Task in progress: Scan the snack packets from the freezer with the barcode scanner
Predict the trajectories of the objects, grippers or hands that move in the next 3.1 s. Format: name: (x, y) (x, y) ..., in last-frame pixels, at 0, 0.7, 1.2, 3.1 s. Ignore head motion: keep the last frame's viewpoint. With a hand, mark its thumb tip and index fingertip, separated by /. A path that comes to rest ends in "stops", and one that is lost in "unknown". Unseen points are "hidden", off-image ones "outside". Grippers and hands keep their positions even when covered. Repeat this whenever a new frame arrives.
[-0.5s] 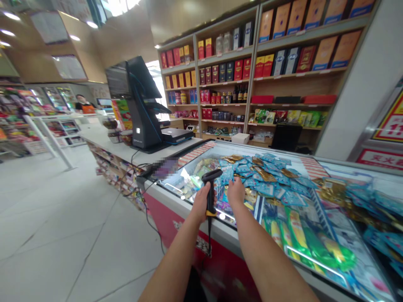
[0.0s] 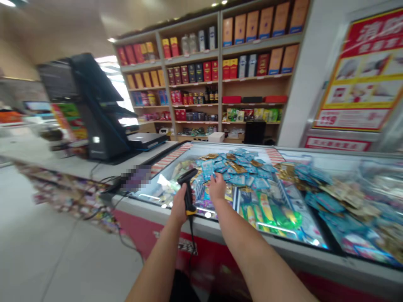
black and yellow barcode scanner: (188, 188) (245, 172) (233, 166) (245, 168)
gold snack packet: hidden (292, 169) (286, 167) (264, 161)
left hand: (186, 184)/(193, 189) (243, 167)/(249, 173) (231, 161)/(237, 165) (245, 162)/(249, 170)

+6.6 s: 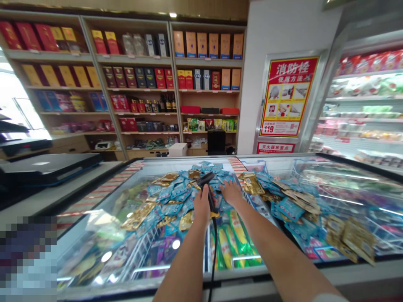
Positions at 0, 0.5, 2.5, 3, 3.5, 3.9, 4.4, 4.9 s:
black and yellow barcode scanner: (206, 187) (202, 187) (212, 200) (215, 202) stops
blue snack packet: hidden (218, 197) hidden hidden (232, 187) (231, 187) (232, 187) hidden
left hand: (207, 185)/(212, 191) (203, 184)/(207, 191) (214, 194)/(216, 198) (213, 196)/(218, 201) stops
right hand: (220, 186)/(223, 181) (216, 191)/(212, 189) unknown

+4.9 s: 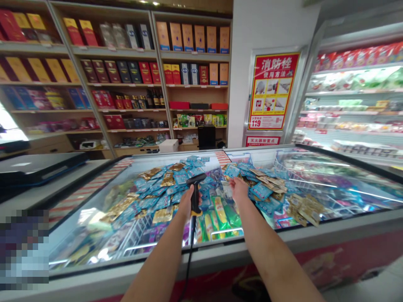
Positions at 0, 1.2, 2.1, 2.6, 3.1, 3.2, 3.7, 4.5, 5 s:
blue snack packet: hidden (211, 181) (216, 179) (214, 182) (212, 180) (213, 181) (214, 179) (233, 175) (240, 174)

